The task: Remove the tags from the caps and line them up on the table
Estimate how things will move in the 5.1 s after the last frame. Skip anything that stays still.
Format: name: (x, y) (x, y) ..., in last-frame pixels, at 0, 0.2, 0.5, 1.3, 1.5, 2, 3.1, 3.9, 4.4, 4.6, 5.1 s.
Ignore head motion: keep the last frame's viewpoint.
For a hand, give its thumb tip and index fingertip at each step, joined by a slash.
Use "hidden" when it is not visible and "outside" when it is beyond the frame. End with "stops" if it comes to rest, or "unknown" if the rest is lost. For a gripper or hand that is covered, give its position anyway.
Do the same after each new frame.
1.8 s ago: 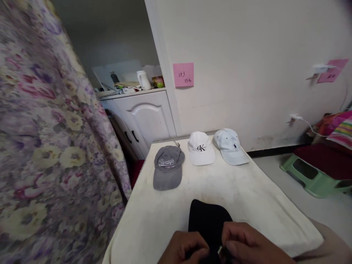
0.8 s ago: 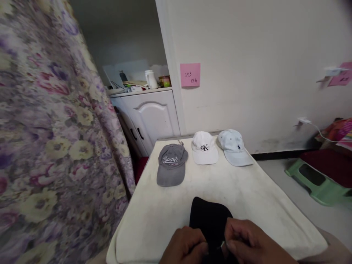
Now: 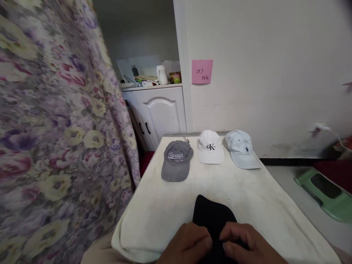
black baseball cap: (215, 229) (215, 229) (215, 230) (217, 229) (217, 229) (216, 232) (219, 232) (219, 232) (224, 235) stops
left hand: (212, 241)/(203, 255) (210, 238)/(201, 255) (215, 242)/(207, 262) (215, 245)/(207, 261) (215, 242)/(208, 257) (220, 253)/(216, 262) (220, 240)/(218, 262) (221, 245)/(218, 257) (225, 254)/(217, 262) (229, 254)/outside (221, 263)/(221, 261)
right hand: (221, 248)/(224, 251) (220, 248)/(227, 255) (221, 245)/(228, 252) (231, 247)/(237, 257) (234, 240)/(233, 247) (230, 244)/(232, 247) (226, 256)/(228, 254) outside/(233, 256) (244, 235)/(244, 241) (242, 242)/(241, 246) (234, 251)/(238, 259)

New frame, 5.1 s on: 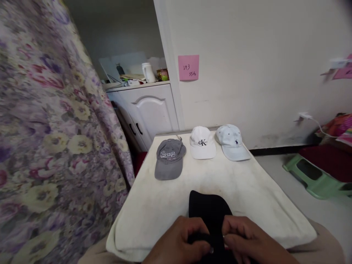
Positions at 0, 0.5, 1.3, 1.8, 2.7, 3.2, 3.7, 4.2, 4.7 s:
left hand: (208, 252)/(210, 251) (204, 259)/(210, 230) (207, 245)/(210, 233) (211, 253)/(213, 241) (211, 250)/(214, 234) (213, 248)/(216, 236) (215, 250)/(216, 237) (214, 251)/(216, 238) (214, 256)/(217, 240)
right hand: (221, 240)/(225, 247) (218, 232)/(218, 233) (220, 231)/(220, 236) (218, 242)/(222, 242) (216, 231)/(223, 238) (219, 235)/(223, 237) (221, 234)/(226, 241) (221, 231)/(223, 235) (225, 247)/(229, 250)

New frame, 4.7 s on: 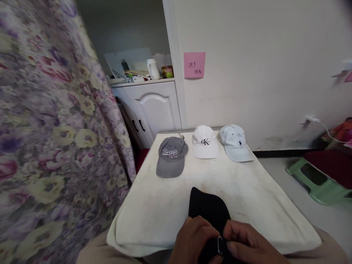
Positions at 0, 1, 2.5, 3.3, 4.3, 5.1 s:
black baseball cap: (212, 222) (212, 222) (210, 222) (210, 223) (213, 224) (217, 229)
left hand: (216, 255)/(219, 239) (218, 256)/(219, 243) (207, 260)/(213, 238) (209, 246)/(212, 244) (216, 249)/(216, 256) (211, 242)/(212, 257)
right hand: (228, 247)/(231, 250) (221, 244)/(229, 248) (224, 245)/(230, 252) (221, 246)/(220, 248) (227, 250)/(227, 251) outside/(245, 260)

